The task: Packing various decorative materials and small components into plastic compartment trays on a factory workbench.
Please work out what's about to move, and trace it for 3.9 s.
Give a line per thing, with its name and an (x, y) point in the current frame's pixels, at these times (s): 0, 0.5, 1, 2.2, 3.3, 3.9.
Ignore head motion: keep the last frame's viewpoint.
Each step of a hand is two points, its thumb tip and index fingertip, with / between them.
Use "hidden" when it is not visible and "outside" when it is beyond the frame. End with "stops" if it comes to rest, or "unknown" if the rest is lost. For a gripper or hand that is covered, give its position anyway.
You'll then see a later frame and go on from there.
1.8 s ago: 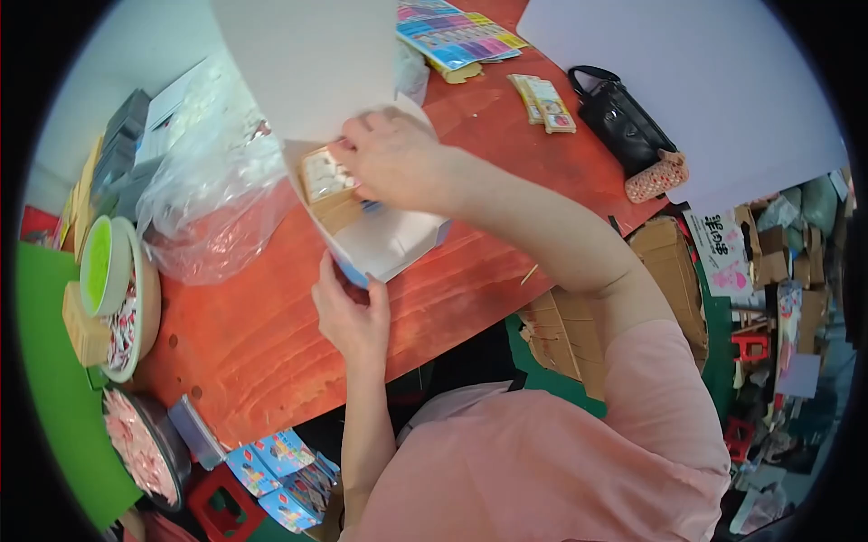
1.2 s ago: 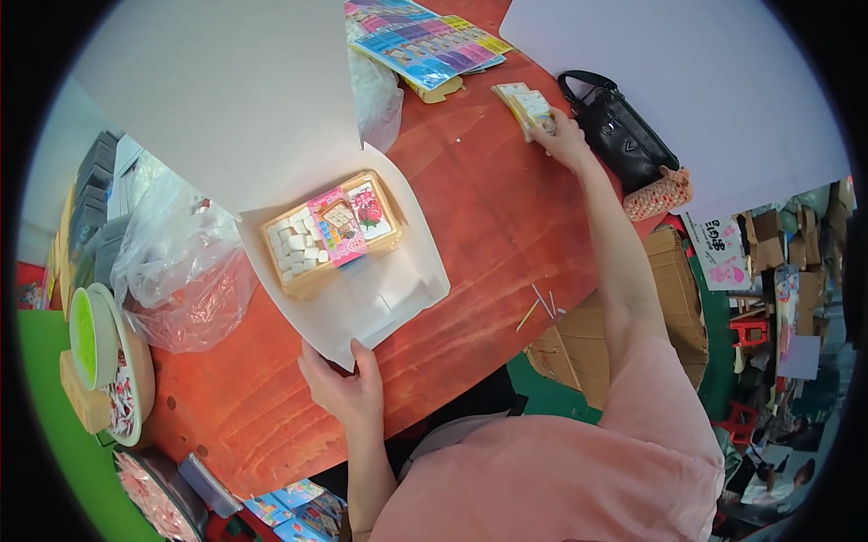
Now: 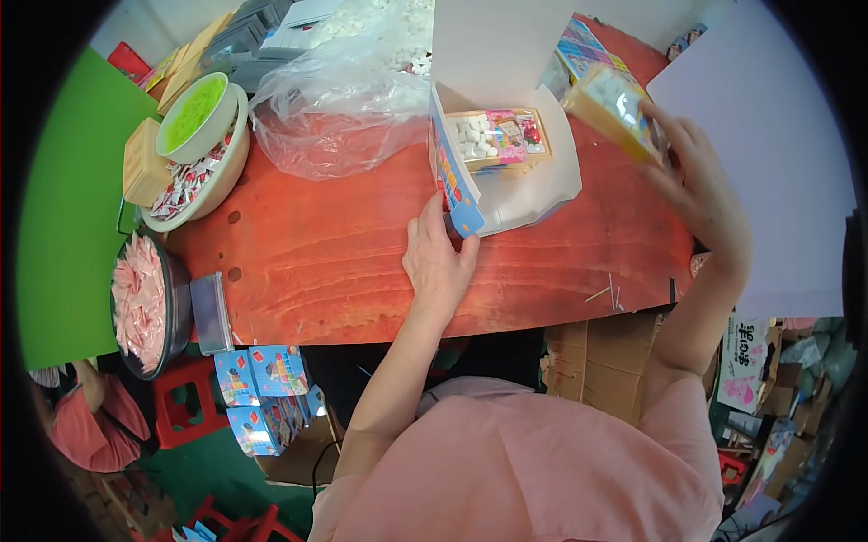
blue and white display box: (505, 163) (508, 162) (508, 169) (489, 152) (670, 202) (677, 213)
bunch of wrapped candy trays: (617, 112) (499, 116) (498, 119) (516, 126) (684, 180) hidden
left hand: (470, 236)/(436, 194) (469, 231)/(442, 189) (465, 231)/(442, 187) (459, 225)/(434, 187) (639, 229)/(632, 174) (480, 285)/(482, 256)
right hand: (645, 168)/(644, 109) (533, 147)/(513, 100) (512, 154)/(505, 94) (476, 149)/(461, 99) (687, 217)/(677, 202) (706, 244)/(708, 231)

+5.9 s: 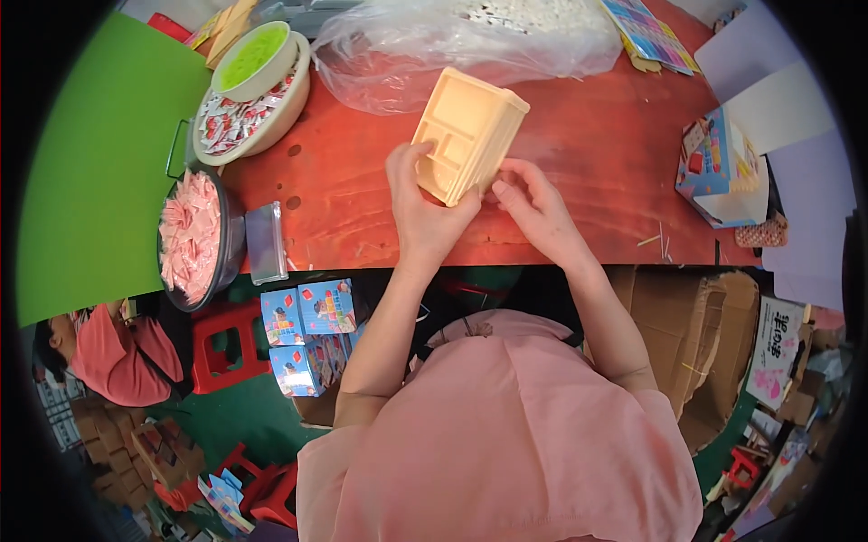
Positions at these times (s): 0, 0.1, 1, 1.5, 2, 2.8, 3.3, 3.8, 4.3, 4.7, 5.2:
stack of beige plastic trays: (468, 135) (480, 142) (504, 159) (461, 166) (467, 156) (458, 153) (466, 152) (441, 161) (421, 163) (409, 172) (394, 177)
beige compartment tray: hidden hidden hidden hidden hidden hidden hidden hidden (481, 128) (511, 110) (517, 115)
left hand: (464, 187)/(426, 141) (464, 193)/(449, 142) (481, 206)/(461, 174) (472, 169)/(462, 146) (491, 166)/(460, 130) (478, 158)/(458, 133) (491, 161)/(462, 129) (462, 166)/(438, 137) (439, 168)/(416, 141) (424, 175)/(400, 149) (404, 179)/(385, 157)
right hand: (491, 187)/(494, 172) (510, 191)/(514, 176) (504, 213)/(531, 155) (521, 194)/(509, 164) (520, 180)/(514, 179) (604, 132)/(614, 135) (518, 166)/(524, 173) (560, 130)/(572, 131) (508, 162)/(512, 170) (495, 139)/(508, 139) (460, 169)/(466, 178)

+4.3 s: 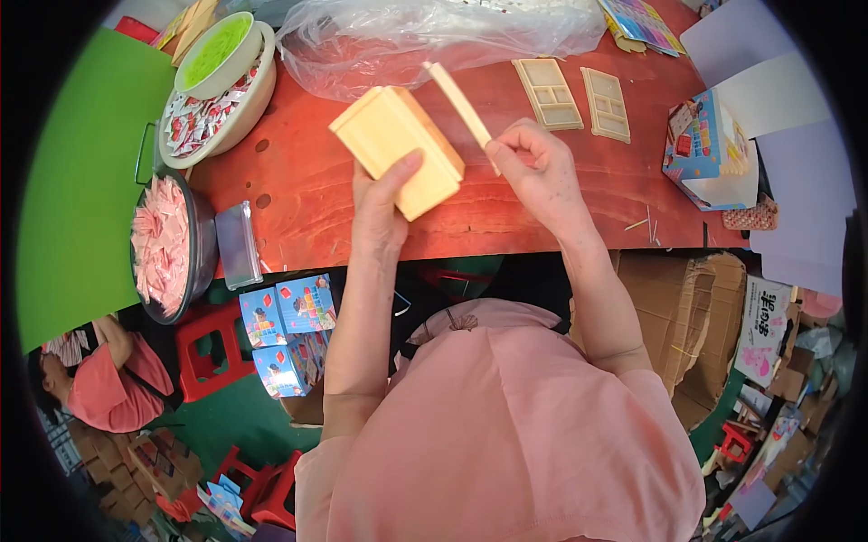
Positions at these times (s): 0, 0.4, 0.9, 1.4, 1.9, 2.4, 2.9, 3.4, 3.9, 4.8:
stack of beige plastic trays: (397, 150) (381, 161) (364, 167) (343, 175) (292, 192) (305, 200) (358, 185) (472, 179) (535, 174) (473, 178)
beige compartment tray: (461, 111) (493, 92) (500, 97) stops
beige compartment tray: hidden hidden (422, 119) (449, 110) stops
beige compartment tray: hidden hidden hidden hidden hidden hidden hidden (611, 165) (617, 182) (617, 182)
left hand: (417, 155)/(392, 128) (401, 163)/(375, 136) (379, 169)/(359, 145) (359, 179)/(337, 155) (302, 191)/(287, 171) (310, 203)/(299, 181) (381, 192)/(350, 159) (490, 192)/(468, 153) (561, 191)/(529, 145) (499, 193)/(468, 153)
right hand: (491, 147)/(496, 155) (477, 123)/(490, 122) (439, 156)/(446, 165) (388, 168)/(400, 166) (375, 159)/(387, 157) (408, 159)/(436, 149) (403, 195)/(408, 203) (614, 193)/(621, 203) (572, 209)/(568, 213) (525, 215)/(531, 221)

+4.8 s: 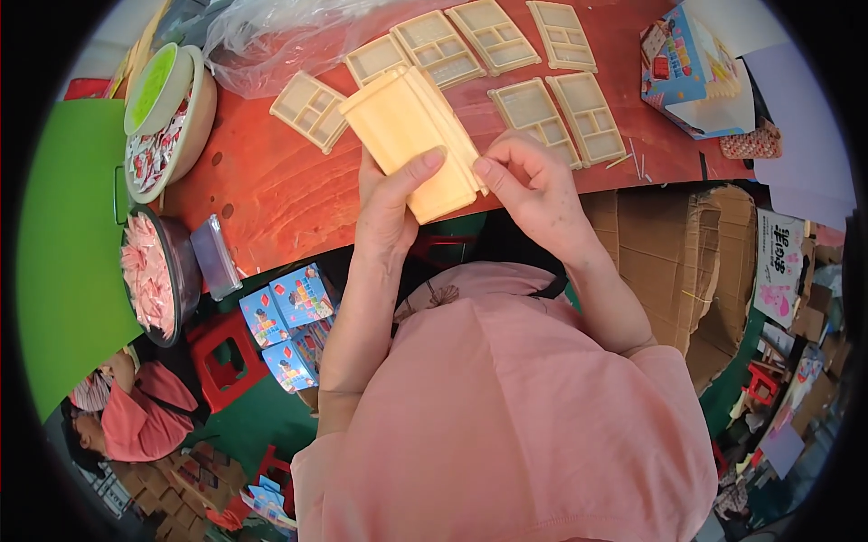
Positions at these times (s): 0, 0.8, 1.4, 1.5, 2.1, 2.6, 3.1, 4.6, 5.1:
stack of beige plastic trays: (410, 142) (346, 175) (312, 199) (309, 203) (259, 247) (216, 175) (107, 177) (130, 182) (130, 182)
beige compartment tray: (311, 110) (311, 110) (311, 110) (311, 110) (311, 110) (293, 111) stops
beige compartment tray: (450, 125) (420, 155) stops
beige compartment tray: hidden (351, 163) (330, 192) (330, 192) (330, 192) (330, 192) (347, 185) (405, 193) (405, 193)
white bowl of green picks: (157, 88) (157, 88) (157, 88) (157, 88) (157, 88) (157, 88) (157, 88) (154, 93) (167, 107)
left hand: (438, 152)/(406, 116) (369, 184)/(343, 149) (323, 210)/(305, 180) (318, 217)/(301, 184) (257, 266)/(249, 238) (183, 209)/(198, 173) (91, 183)/(102, 173) (118, 525)/(152, 490) (143, 445)/(167, 424)
right hand: (473, 170)/(484, 176) (411, 191)/(421, 190) (352, 224)/(365, 217) (348, 224)/(361, 222) (337, 222)/(359, 218) (311, 156)/(324, 145) (390, 150)/(393, 146) (187, 92)/(180, 85) (196, 112)/(192, 107)

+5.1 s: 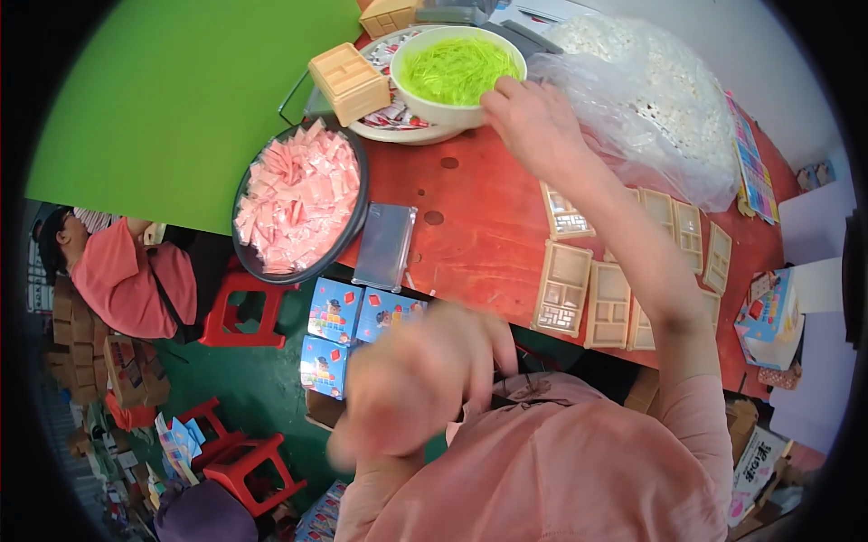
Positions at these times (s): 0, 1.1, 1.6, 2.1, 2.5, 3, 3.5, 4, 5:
white bowl of green picks: (458, 75) (514, 236) (484, 230) (552, 283) (552, 278) (541, 267) (548, 262) (616, 284) (676, 305)
left hand: (343, 449)/(422, 436) (492, 260)/(499, 236) (464, 256)/(465, 230) (536, 289)/(531, 257) (535, 287)/(539, 260) (513, 288)/(517, 262) (520, 283)/(527, 259) (587, 301)/(586, 273) (651, 308)/(648, 296)
right hand: (498, 116)/(497, 107) (545, 253)/(537, 242) (560, 311)/(563, 308) (573, 281)/(576, 265) (590, 295)/(589, 284) (638, 313)/(640, 308) (638, 335)/(636, 327) (671, 329)/(671, 326) (699, 333)/(695, 323)

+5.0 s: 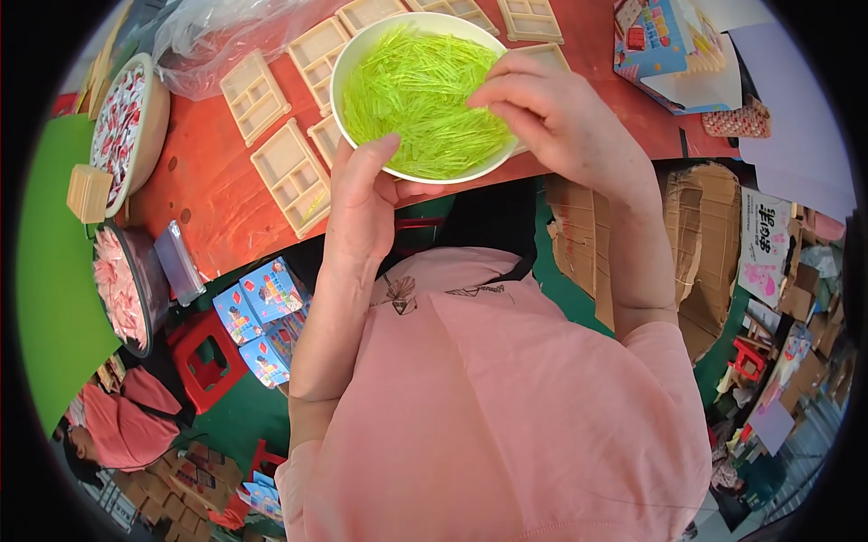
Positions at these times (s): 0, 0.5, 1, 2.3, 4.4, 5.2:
white bowl of green picks: (426, 98) (392, 84) (456, 106) (479, 107) (456, 81) (436, 73)
left hand: (384, 130)/(404, 113) (354, 123)/(373, 103) (422, 141)/(414, 110) (447, 139)/(441, 110) (429, 122)/(414, 84) (399, 106)/(406, 84)
right hand: (503, 108)/(481, 100) (540, 127)/(531, 124) (500, 137)/(501, 125) (525, 93)/(515, 84) (486, 88)/(484, 75) (548, 23)/(541, 15)

